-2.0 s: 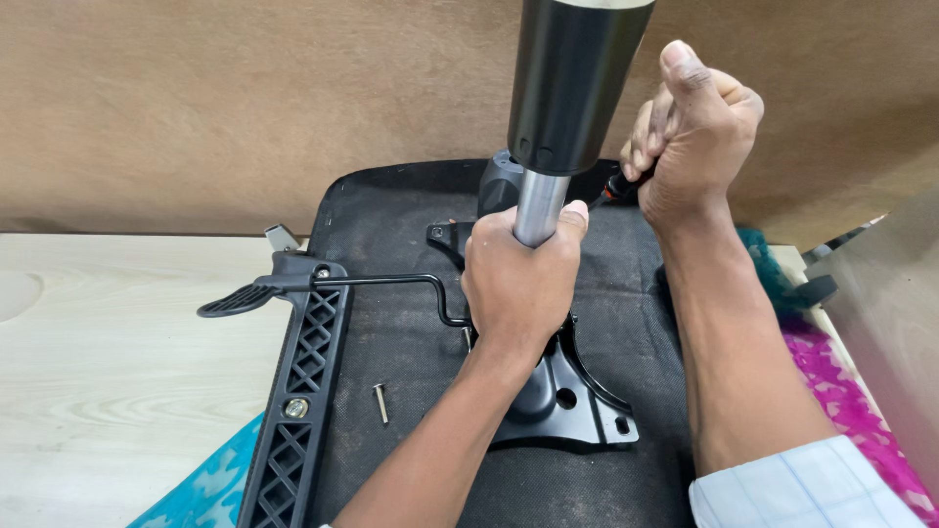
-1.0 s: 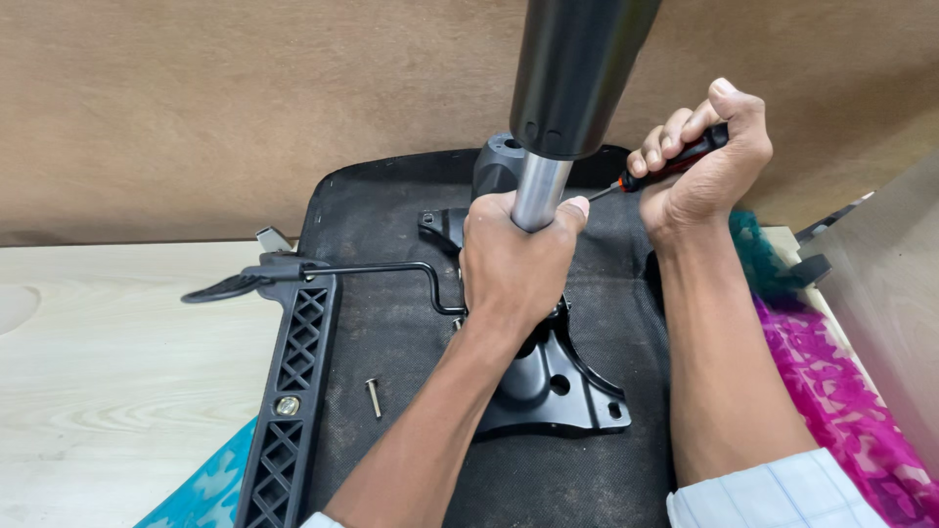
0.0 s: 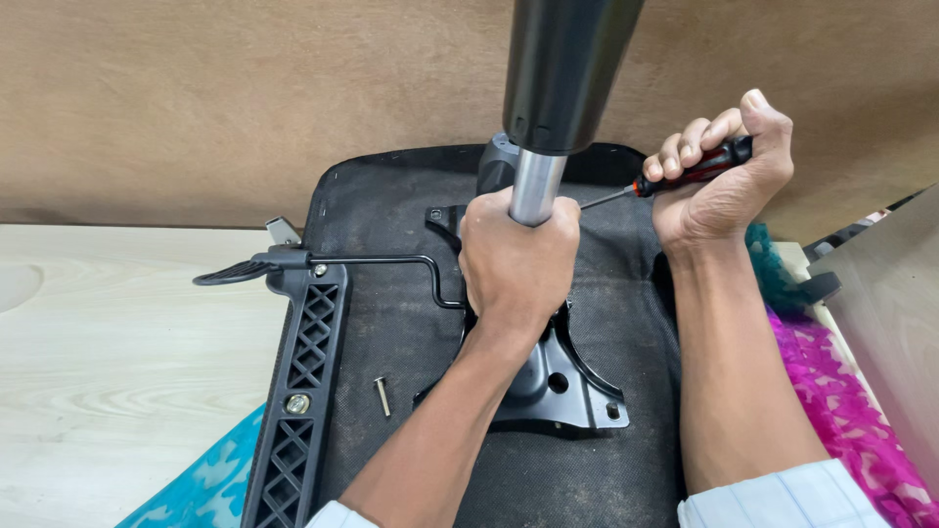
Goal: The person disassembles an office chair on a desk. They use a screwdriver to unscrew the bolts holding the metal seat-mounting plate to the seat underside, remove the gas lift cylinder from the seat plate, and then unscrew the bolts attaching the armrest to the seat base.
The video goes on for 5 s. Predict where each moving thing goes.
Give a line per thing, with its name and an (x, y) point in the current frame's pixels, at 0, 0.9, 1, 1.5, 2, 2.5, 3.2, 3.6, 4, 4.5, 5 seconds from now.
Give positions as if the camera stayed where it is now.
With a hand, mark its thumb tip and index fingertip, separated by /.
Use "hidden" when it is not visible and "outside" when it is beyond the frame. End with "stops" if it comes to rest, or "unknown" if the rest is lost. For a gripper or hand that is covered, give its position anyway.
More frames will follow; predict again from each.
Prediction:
red and black screwdriver: (663, 179) (688, 201) (697, 204) (622, 257) (616, 257) (618, 264) (612, 262) (613, 260) (608, 261) (633, 273) (638, 282)
chair base with gas lift and mounting plate: (536, 191) (533, 183) (529, 183) (513, 161) (509, 157) (511, 156) (514, 164) (505, 164) (488, 165) (495, 178) (515, 191)
left hand: (561, 209)/(558, 248) (560, 202)/(551, 241) (556, 205)/(549, 247) (548, 183)/(545, 226) (546, 186)/(543, 226) (549, 177)/(542, 219) (551, 189)/(551, 230) (545, 187)/(540, 232) (535, 189)/(531, 230) (535, 199)/(531, 240) (544, 210)/(542, 241)
right hand: (762, 99)/(720, 150) (821, 157)/(768, 188) (829, 145)/(788, 186) (594, 189)/(591, 191) (581, 185)/(577, 192) (582, 186)/(574, 194) (580, 189)/(576, 191) (590, 182)/(586, 184) (580, 177)/(579, 184) (568, 193)/(578, 205) (556, 221)/(555, 221)

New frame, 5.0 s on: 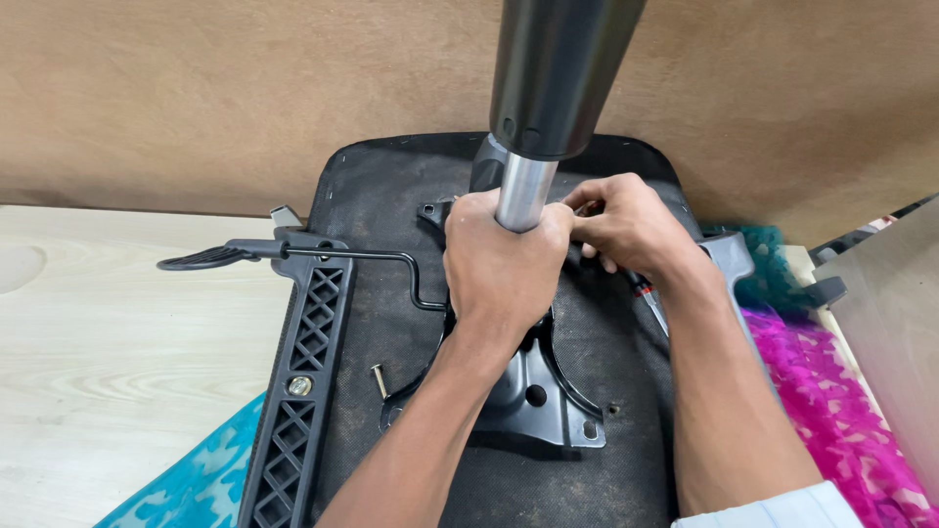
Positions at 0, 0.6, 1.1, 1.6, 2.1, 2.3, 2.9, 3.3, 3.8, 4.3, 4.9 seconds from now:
red and black screwdriver: (641, 287) (657, 299) (659, 338) (574, 272) (413, 310) (323, 339) (294, 340) (278, 340) (258, 350) (251, 355) (335, 355)
chair base with gas lift and mounting plate: (524, 194) (534, 209) (549, 218) (473, 206) (58, 160) outside outside (47, 300) (61, 305) (74, 311) (80, 323)
silver bolt: (576, 214) (577, 215) (594, 224) (612, 234) stops
left hand: (553, 214)/(549, 245) (556, 218)/(541, 253) (560, 231)/(551, 267) (505, 221)/(491, 261) (242, 198)/(194, 230) (149, 197)/(105, 227) (85, 277)/(44, 302) (132, 294)/(107, 309) (137, 298)/(109, 307) (142, 294)/(130, 310) (240, 333)/(244, 332)
right hand: (562, 223)/(560, 223) (586, 219)/(598, 237) (565, 259)/(583, 242) (540, 286)/(528, 253) (364, 330)/(368, 266) (267, 365)/(273, 295) (239, 362)/(261, 354) (231, 353)/(251, 343) (207, 367)/(227, 344) (203, 371)/(224, 341) (306, 393)/(307, 278)

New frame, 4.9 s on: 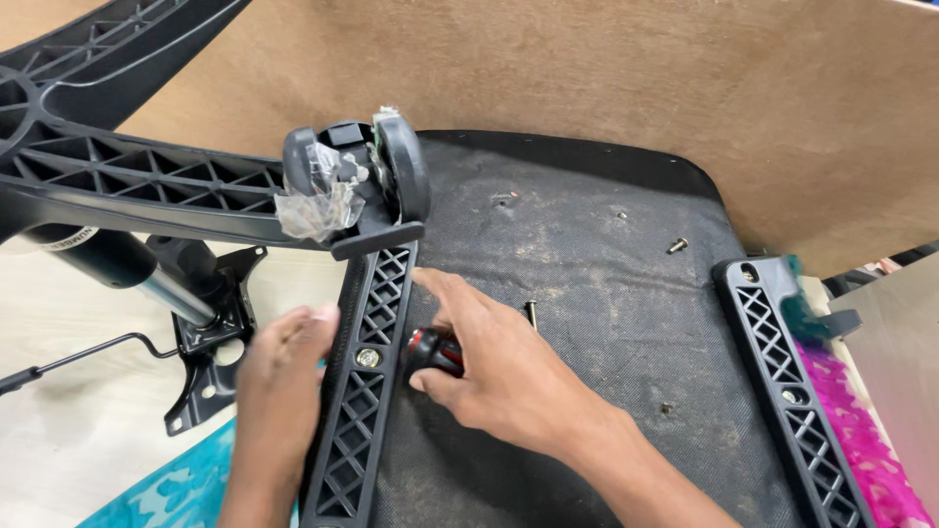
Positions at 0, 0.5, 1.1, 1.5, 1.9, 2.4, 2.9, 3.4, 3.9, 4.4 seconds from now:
red and black screwdriver: (443, 352) (465, 364) (466, 361) (468, 363) (471, 370) (509, 358) (649, 334) (789, 358) (786, 378) (805, 389)
chair base with gas lift and mounting plate: (176, 295) (176, 295) (142, 252) (52, 249) (127, 341) stops
black chair seat with armrests: (560, 349) (560, 349) (560, 349) (560, 349) (560, 349) (567, 361) (564, 363) (551, 360) (551, 368) (560, 377)
left hand: (322, 320)/(312, 318) (394, 297)/(331, 259) (144, 227)/(218, 187) outside/(62, 256) (374, 308)/(345, 298) (387, 332)/(409, 375) (381, 333)/(397, 383) (425, 329)/(341, 306) (419, 352)/(371, 335) (425, 338)/(377, 340)
right hand: (416, 388)/(418, 273) (441, 399)/(438, 336) (439, 393)/(436, 333) (439, 393)/(436, 336) (441, 404)/(438, 343) (466, 372)/(472, 317) (605, 359)/(648, 337) (732, 381)/(792, 397) (738, 399)/(800, 415) (752, 414)/(827, 448)

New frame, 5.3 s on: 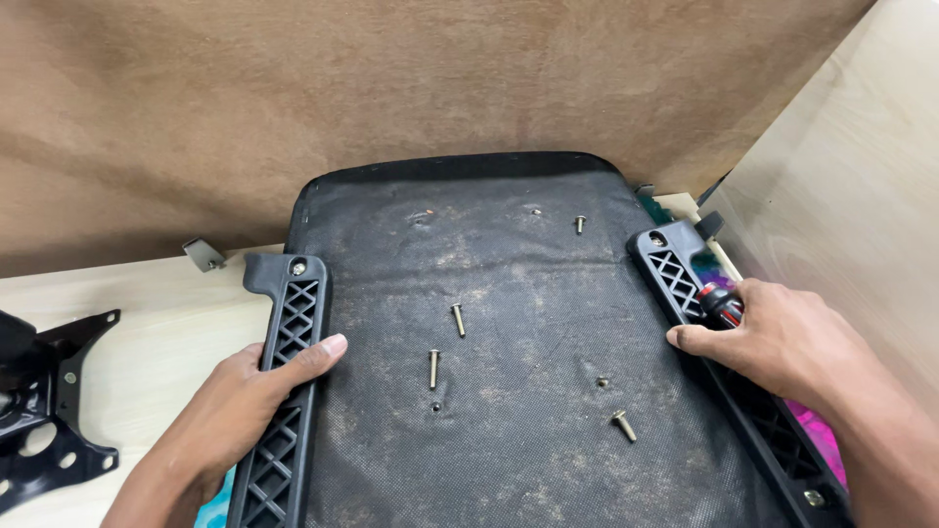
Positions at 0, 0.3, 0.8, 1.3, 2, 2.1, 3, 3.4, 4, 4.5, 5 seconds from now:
red and black screwdriver: (722, 305) (698, 296) (513, 356) (476, 372) (480, 316) (447, 318) (251, 274) (252, 252) (314, 210) (331, 133) (310, 140)
left hand: (339, 342)/(320, 373) (296, 340)/(315, 388) (286, 353)/(325, 402) (294, 363)/(333, 410) (307, 333)/(359, 378) (301, 334)/(355, 383) (271, 358)/(319, 406) (268, 358)/(320, 402) (271, 238)/(326, 266) (303, 212)/(335, 241) (300, 219)/(333, 250)
right hand: (679, 339)/(748, 333) (659, 333)/(713, 285) (499, 384)/(495, 332) (454, 394)/(467, 352) (445, 301)/(432, 275) (401, 294)/(428, 305) (196, 308)/(261, 239) (207, 282)/(266, 210) (293, 211)/(326, 160) (313, 125)/(334, 45) (290, 145)/(309, 60)

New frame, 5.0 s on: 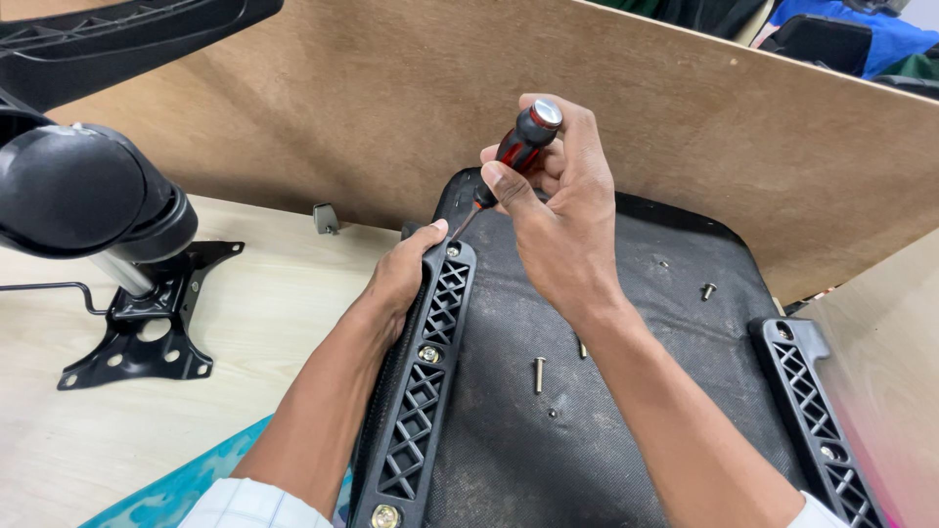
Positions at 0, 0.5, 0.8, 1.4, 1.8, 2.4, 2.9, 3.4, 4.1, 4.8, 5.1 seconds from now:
red and black screwdriver: (505, 164) (503, 167) (502, 165) (485, 176) (486, 168) (481, 172) (486, 180) (489, 171) (480, 180) stops
right hand: (490, 165)/(528, 104) (476, 170)/(518, 115) (488, 169)/(523, 72) (495, 128)/(481, 98) (493, 118)/(491, 109) (489, 141)/(501, 113) (494, 144)/(501, 97) (495, 146)/(502, 106) (465, 112)/(510, 125) (497, 113)/(509, 122) (470, 116)/(517, 123)

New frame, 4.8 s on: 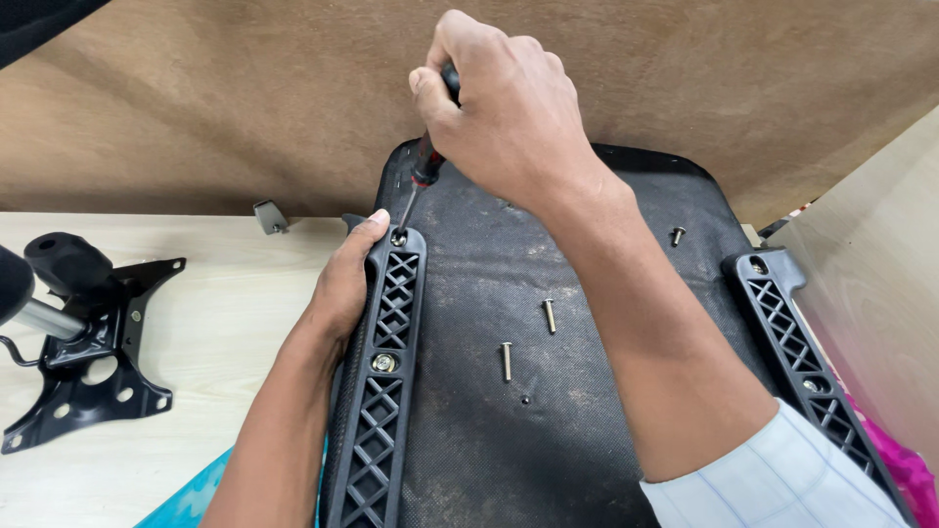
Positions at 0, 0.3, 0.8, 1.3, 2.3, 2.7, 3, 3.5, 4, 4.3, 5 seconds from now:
red and black screwdriver: (430, 154) (425, 153) (427, 148) (423, 146) (424, 141) (428, 145) (440, 145) (445, 144) (446, 140) (431, 134) (429, 134)
right hand: (427, 75)/(443, 84) (396, 84)/(454, 85) (409, 81)/(450, 87) (400, 75)/(447, 83) (415, 69)/(450, 67) (418, 57)/(458, 70) (418, 80)/(472, 88) (430, 79)/(468, 94) (426, 60)/(464, 82) (443, 81)/(422, 62) (391, 58)/(435, 22)

